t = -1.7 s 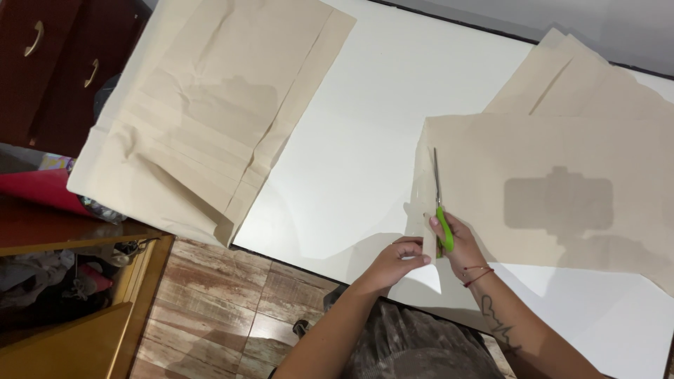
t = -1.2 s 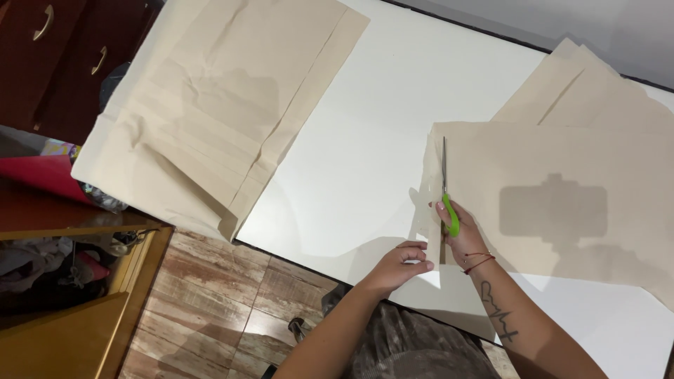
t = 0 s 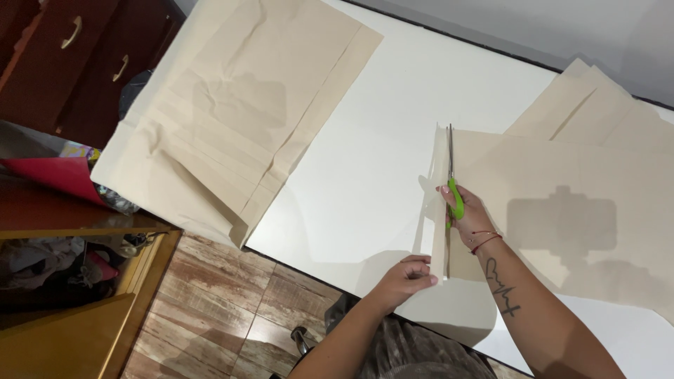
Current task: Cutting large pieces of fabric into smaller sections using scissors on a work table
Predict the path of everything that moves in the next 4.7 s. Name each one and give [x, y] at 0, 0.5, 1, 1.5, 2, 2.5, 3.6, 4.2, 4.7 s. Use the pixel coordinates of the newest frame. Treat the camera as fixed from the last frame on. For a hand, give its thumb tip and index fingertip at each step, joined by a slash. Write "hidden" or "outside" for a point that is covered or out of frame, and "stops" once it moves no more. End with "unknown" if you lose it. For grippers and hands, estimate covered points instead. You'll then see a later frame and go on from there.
green-handled scissors: [453, 179] [452, 166] [569, 237] outside outside [650, 202] outside [672, 230] hidden
beige fabric rectangle: [563, 219] [567, 220] [567, 220] [567, 220] [526, 213] [541, 217] [599, 192] [620, 125] [620, 125]
thin beige fabric strip: [438, 211] [433, 212] [410, 242] hidden hidden hidden hidden hidden hidden
left hand: [435, 279]/[427, 284] [435, 287]/[429, 286] [409, 287]/[405, 288] [540, 335]/[557, 331] [429, 217]/[402, 200] [429, 215]/[421, 204] [490, 146]/[501, 119] [491, 231]/[502, 210] [280, 194]/[265, 168]
right hand: [442, 186]/[436, 191] [439, 170]/[439, 180] [541, 254]/[558, 238] outside outside [627, 227]/[657, 211] outside [666, 234]/outside unknown

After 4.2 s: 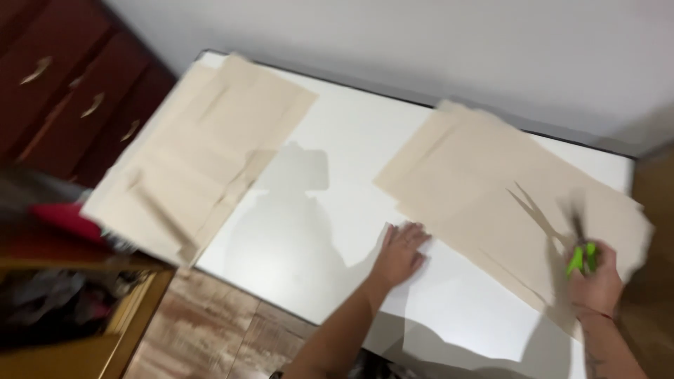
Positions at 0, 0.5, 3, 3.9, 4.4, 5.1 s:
green-handled scissors: [581, 246] hidden hidden [400, 293] [393, 278] [393, 284]
long beige fabric sheet: [216, 158] [216, 158] [371, 193] [377, 188] [366, 183] [360, 181]
left hand: [420, 254]/[428, 234] [236, 226]/[224, 203] [284, 235]/[294, 219] [373, 242]/[386, 242] [369, 241]/[380, 246] [371, 245]/[383, 247]

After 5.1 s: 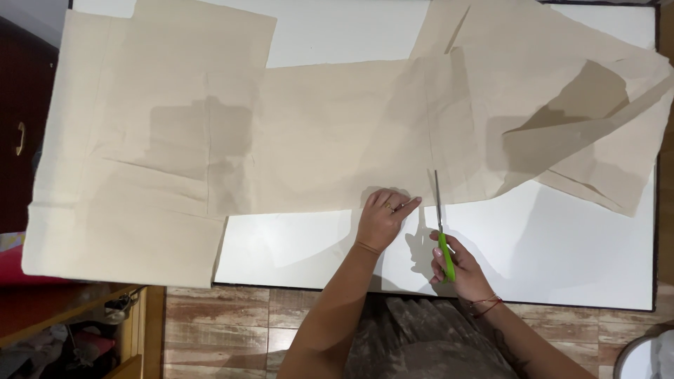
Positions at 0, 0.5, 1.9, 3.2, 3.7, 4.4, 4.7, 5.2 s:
green-handled scissors: [441, 234] [501, 265] [468, 154] [435, 228] [436, 229] [440, 204] [441, 196] [440, 183]
long beige fabric sheet: [384, 135] [388, 138] [418, 150] [401, 150] [402, 148] [398, 147] stops
left hand: [407, 201]/[421, 200] [402, 205]/[408, 207] [407, 220]/[420, 189] [412, 218]/[413, 215] stops
right hand: [434, 247]/[429, 239] [490, 261]/[485, 271] [478, 183]/[475, 150] [428, 237]/[422, 236] [428, 240]/[424, 237] [431, 215]/[430, 223] [433, 204]/[430, 210] [431, 189]/[432, 192]

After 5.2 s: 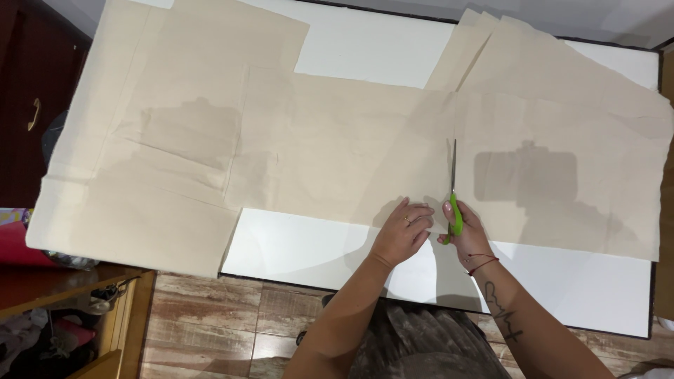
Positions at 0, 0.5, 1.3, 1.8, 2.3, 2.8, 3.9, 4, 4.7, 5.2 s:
green-handled scissors: [453, 196] [458, 173] [460, 155] [461, 150] [464, 130] [460, 130] [499, 184] [511, 199] [506, 259] [503, 296]
long beige fabric sheet: [413, 157] [414, 156] [411, 158] [408, 159] [403, 161] [401, 159] [417, 211] [438, 220] [491, 186] [526, 163]
left hand: [427, 227]/[428, 227] [429, 229]/[430, 228] [430, 231]/[429, 229] [431, 230]/[431, 229] [430, 231]/[429, 231] [430, 232]/[428, 231] [414, 200]/[390, 140] [444, 203]/[437, 131] [377, 226]/[378, 208] [425, 257]/[425, 245]
right hand: [444, 201]/[444, 204] [452, 182]/[448, 187] [454, 162]/[450, 169] [456, 157]/[452, 166] [458, 133]/[455, 145] [452, 134]/[448, 148] [481, 218]/[475, 188] [496, 231]/[486, 201] unknown

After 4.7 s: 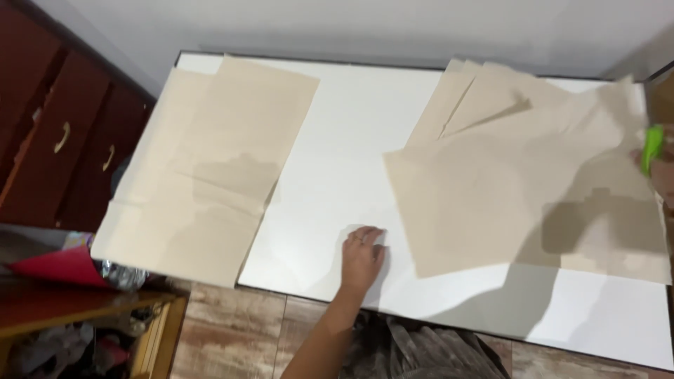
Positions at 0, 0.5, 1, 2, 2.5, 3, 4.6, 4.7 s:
green-handled scissors: [504, 280] [506, 320] [461, 329] [448, 311] [442, 304] [440, 309] hidden [466, 318]
long beige fabric sheet: [481, 209] [515, 188] [508, 190] [504, 198] [503, 200] [502, 200] [507, 199] [506, 197]
left hand: [381, 249]/[382, 232] [425, 278]/[426, 267] [425, 246]/[417, 258] [420, 263]/[421, 260] [423, 279]/[419, 254] [421, 282]/[416, 256] [420, 268]/[420, 275] [417, 269]/[422, 274]

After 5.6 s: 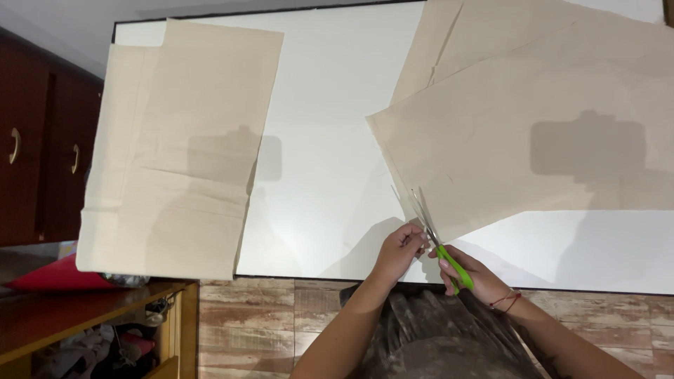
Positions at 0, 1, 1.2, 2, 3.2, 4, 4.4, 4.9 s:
green-handled scissors: [438, 245] [427, 227] [426, 224] [419, 205] [405, 188] [393, 168] [393, 164] [398, 160]
long beige fabric sheet: [500, 142] [489, 141] [489, 141] [488, 141] [486, 141] [495, 151] [491, 141] [489, 132]
left hand: [425, 235]/[426, 242] [421, 241]/[425, 244] [422, 241]/[425, 245] [420, 245]/[421, 245] [417, 249]/[419, 254] [412, 244]/[414, 247] [397, 222]/[402, 233] [390, 147]/[391, 156]
right hand: [438, 260]/[426, 260] [422, 237]/[419, 242] [423, 238]/[421, 241] [415, 216]/[413, 220] [398, 201]/[403, 210] [386, 178]/[389, 187] [386, 176]/[390, 186] [393, 172]/[398, 179]

